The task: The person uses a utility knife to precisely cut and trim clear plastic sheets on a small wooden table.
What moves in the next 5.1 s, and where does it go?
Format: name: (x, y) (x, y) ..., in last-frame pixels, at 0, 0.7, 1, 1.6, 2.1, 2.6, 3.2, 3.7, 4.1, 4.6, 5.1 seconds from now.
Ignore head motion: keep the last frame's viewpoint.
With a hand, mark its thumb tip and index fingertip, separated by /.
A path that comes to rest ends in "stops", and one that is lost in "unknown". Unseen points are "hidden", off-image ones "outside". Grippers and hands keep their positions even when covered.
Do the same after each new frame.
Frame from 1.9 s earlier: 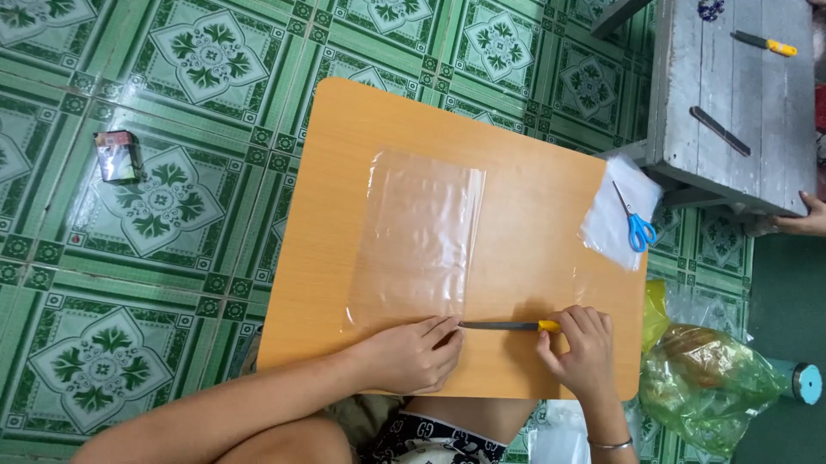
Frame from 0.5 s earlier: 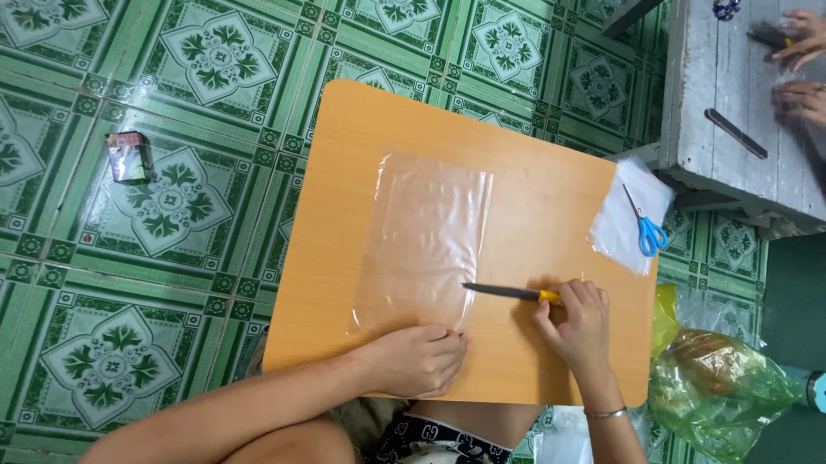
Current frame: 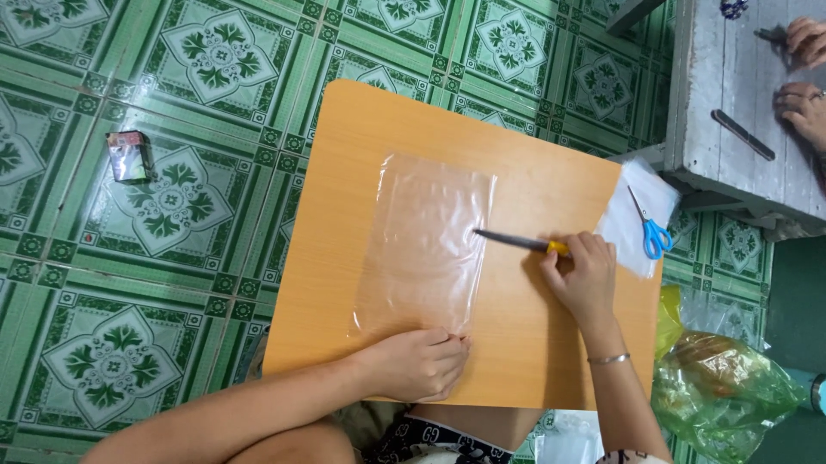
yellow-handled knife: (536, 245) (539, 255) (522, 333) (526, 300) (547, 208) (535, 190) (516, 290) (460, 356) (472, 321) (472, 317) (478, 318)
flat clear plastic sheet: (425, 250) (425, 250) (425, 250) (425, 250) (425, 250) (416, 207) (407, 228) stops
left hand: (453, 374)/(466, 347) (449, 374)/(464, 345) (448, 377)/(463, 344) (452, 379)/(463, 351) (453, 382)/(467, 352) (491, 321)/(501, 270) (392, 321)/(393, 282) (390, 294)/(394, 284) (423, 273)/(428, 234) (458, 260)/(461, 208) (466, 264)/(468, 208)
right hand: (551, 252)/(553, 241) (557, 266)/(562, 264) (536, 341)/(541, 332) (543, 307)/(548, 298) (562, 217)/(568, 218) (531, 211)/(537, 207) (519, 311)/(517, 301) (472, 386)/(482, 369) (478, 349)/(490, 335) stops

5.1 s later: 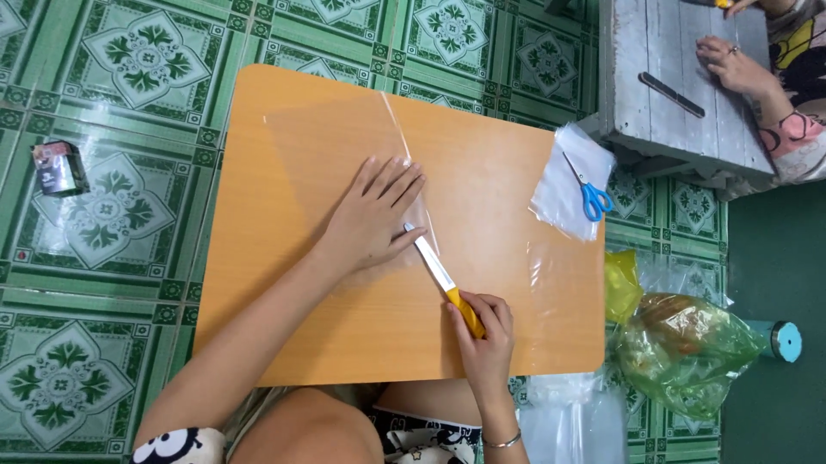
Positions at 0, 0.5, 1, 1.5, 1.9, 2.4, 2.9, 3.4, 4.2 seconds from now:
yellow-handled knife: (444, 281) (455, 284) (456, 278) (459, 283) (459, 297) (459, 289) (461, 288) (465, 287) (474, 293)
flat clear plastic sheet: (351, 188) (351, 188) (352, 194) (353, 197) (352, 219) stops
left hand: (425, 228)/(420, 174) (378, 159)/(382, 119) (392, 119)/(399, 115) (390, 134)/(389, 134) (372, 156)/(371, 156) (424, 231)/(410, 178) (422, 235)/(407, 173) (426, 241)/(410, 174) (428, 246)/(409, 172)
right hand: (449, 309)/(461, 295) (460, 313)/(470, 299) (460, 307)/(472, 294) (465, 312)/(475, 298) (467, 322)/(475, 309) (462, 314)/(472, 299) (467, 319)/(478, 304) (473, 320)/(482, 301) (482, 324)/(491, 310)

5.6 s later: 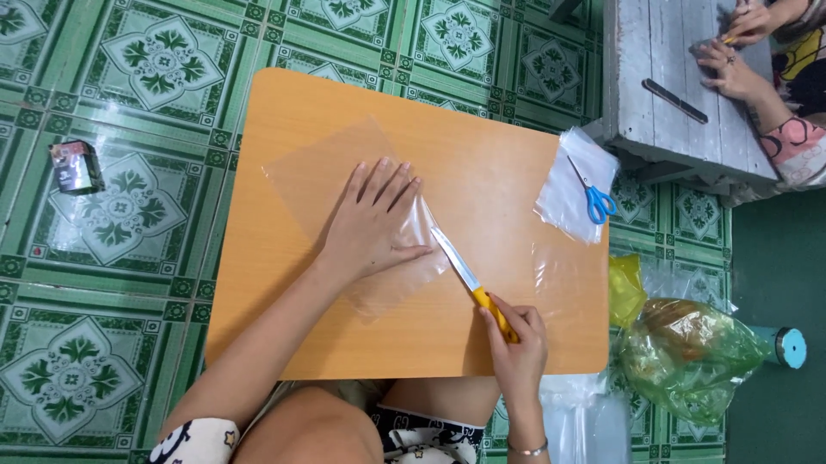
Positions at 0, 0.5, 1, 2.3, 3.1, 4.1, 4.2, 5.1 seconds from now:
yellow-handled knife: (472, 284) (472, 278) (463, 265) (460, 253) (457, 243) (436, 213) (435, 211) (431, 204)
right hand: (482, 313)/(491, 297) (482, 306)/(490, 291) (473, 293)/(481, 280) (472, 281)/(481, 266) (468, 271)/(478, 256) (447, 241)/(458, 226) (444, 237)/(455, 223) (441, 232)/(453, 217)

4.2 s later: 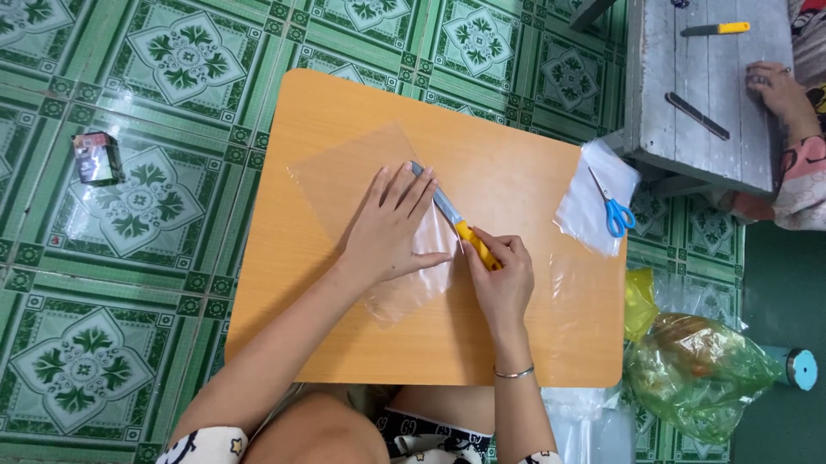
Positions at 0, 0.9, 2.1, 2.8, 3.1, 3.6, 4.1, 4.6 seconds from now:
yellow-handled knife: (456, 218) (452, 211) (437, 184) (422, 152) (439, 137) (439, 137) (456, 143) (466, 142)
left hand: (451, 262)/(435, 180) (449, 262)/(436, 181) (441, 259)/(435, 179) (440, 261)/(432, 177) (442, 263)/(428, 179) (440, 310)/(449, 264) (425, 279)/(427, 273) (441, 281)/(437, 243)
right hand: (464, 244)/(475, 230) (461, 239)/(473, 225) (450, 212)/(461, 199) (436, 180)/(446, 168) (445, 167)/(455, 159) (443, 166)/(453, 157) (461, 171)/(470, 162) (469, 166)/(477, 158)

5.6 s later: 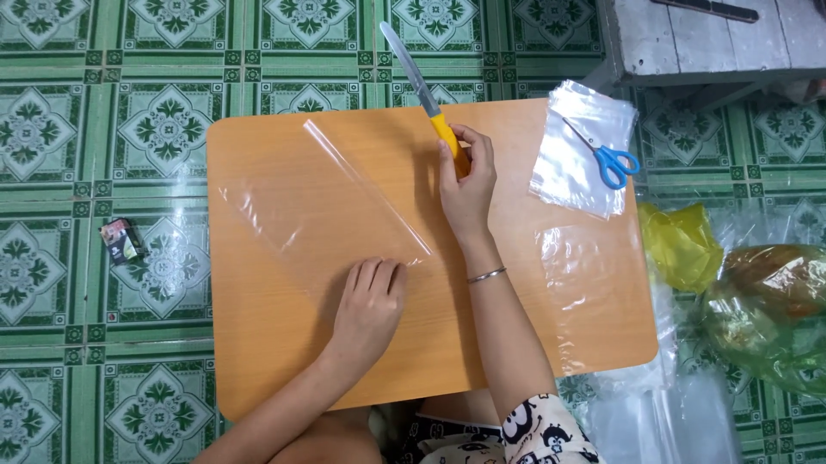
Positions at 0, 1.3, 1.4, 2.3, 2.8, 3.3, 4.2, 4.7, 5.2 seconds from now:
yellow-handled knife: (432, 108) (429, 112) (430, 115) (448, 168) (452, 187) stops
flat clear plastic sheet: (323, 219) (327, 230) (314, 224) (271, 191) (276, 211) stops
crinkled clear plastic sheet: (592, 296) (592, 296) (592, 296) (592, 296) (593, 288) (569, 295) (546, 315) (467, 359) (447, 295)
left hand: (396, 277)/(403, 267) (383, 293)/(399, 281) (368, 289)/(378, 282) (298, 276)/(282, 250) (344, 324)/(322, 280) (349, 325)/(328, 285) (340, 329)/(323, 293) (359, 427)/(364, 294) (350, 336)/(354, 282)
right hand: (444, 140)/(452, 128) (442, 144)/(449, 131) (442, 146)/(449, 133) (478, 200)/(489, 182) (647, 300)/(662, 290) (556, 335)/(607, 310) (548, 350)/(562, 335) (489, 405)/(484, 390) (495, 320)/(495, 305)

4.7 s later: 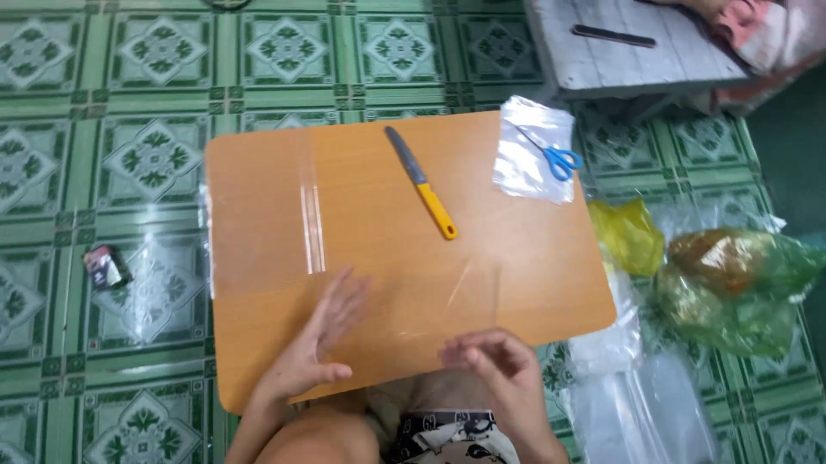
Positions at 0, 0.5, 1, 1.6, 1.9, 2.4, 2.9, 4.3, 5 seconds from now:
yellow-handled knife: (422, 183) (422, 183) (422, 183) (422, 183) (440, 177) (456, 148) (464, 158) (402, 223) (401, 222)
crinkled clear plastic sheet: (445, 316) (421, 272) (483, 307) (411, 280) (410, 277) (410, 271) (410, 223) (408, 242) (408, 242)
left hand: (353, 378)/(349, 271) (338, 308)/(339, 262) (334, 310)/(342, 299) (376, 323)/(376, 284) (371, 329)/(369, 279) (385, 331)/(386, 277) (418, 288)/(391, 236) (353, 275)/(354, 240) (352, 275)/(356, 241)
right hand: (468, 357)/(462, 345) (467, 291)/(466, 279) (527, 316)/(529, 310) (442, 214)/(458, 205) (439, 191)/(453, 192) (457, 167)/(462, 159) (467, 173)/(471, 168) (398, 250)/(400, 203) (397, 248)/(401, 202)

